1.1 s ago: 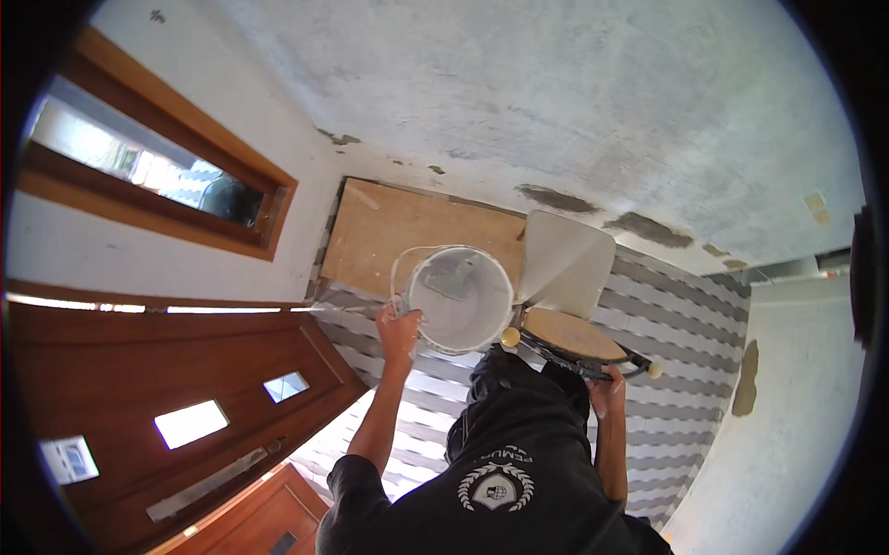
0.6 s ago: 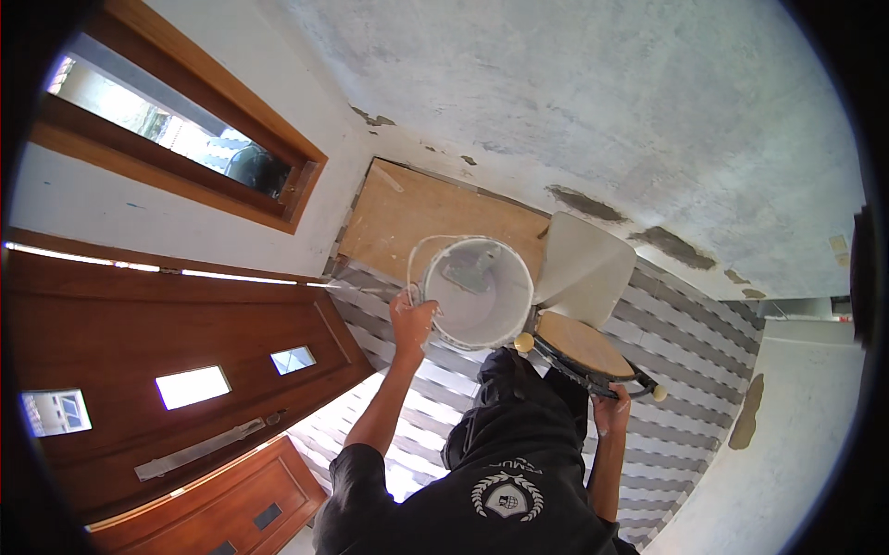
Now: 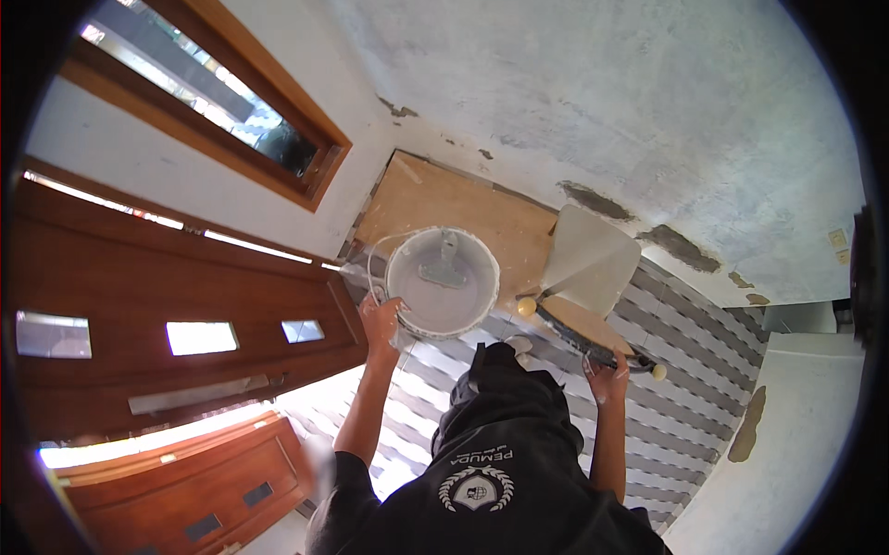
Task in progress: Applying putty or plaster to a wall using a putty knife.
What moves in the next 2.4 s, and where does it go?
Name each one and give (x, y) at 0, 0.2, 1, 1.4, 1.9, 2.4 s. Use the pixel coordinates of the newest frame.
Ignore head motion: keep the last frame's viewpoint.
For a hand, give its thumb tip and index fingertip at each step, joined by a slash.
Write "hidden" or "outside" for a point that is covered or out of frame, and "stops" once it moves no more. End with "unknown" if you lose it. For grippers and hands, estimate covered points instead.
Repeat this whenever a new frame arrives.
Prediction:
white plastic putty bucket: (442, 282) (418, 303) (383, 240) (363, 178) (357, 119) (347, 73)
putty knife: (446, 265) (419, 284) (387, 227) (381, 191) (365, 130) (353, 86)
left hand: (397, 303)/(393, 300) (376, 326)/(370, 327) (354, 249)/(350, 247) (344, 183)/(344, 179) (338, 124)/(337, 123) (328, 79)/(328, 80)
right hand: (617, 350)/(608, 345) (609, 361)/(588, 362) (396, 231)/(399, 230) (386, 195)/(390, 196) (364, 134)/(368, 131) (349, 89)/(355, 87)

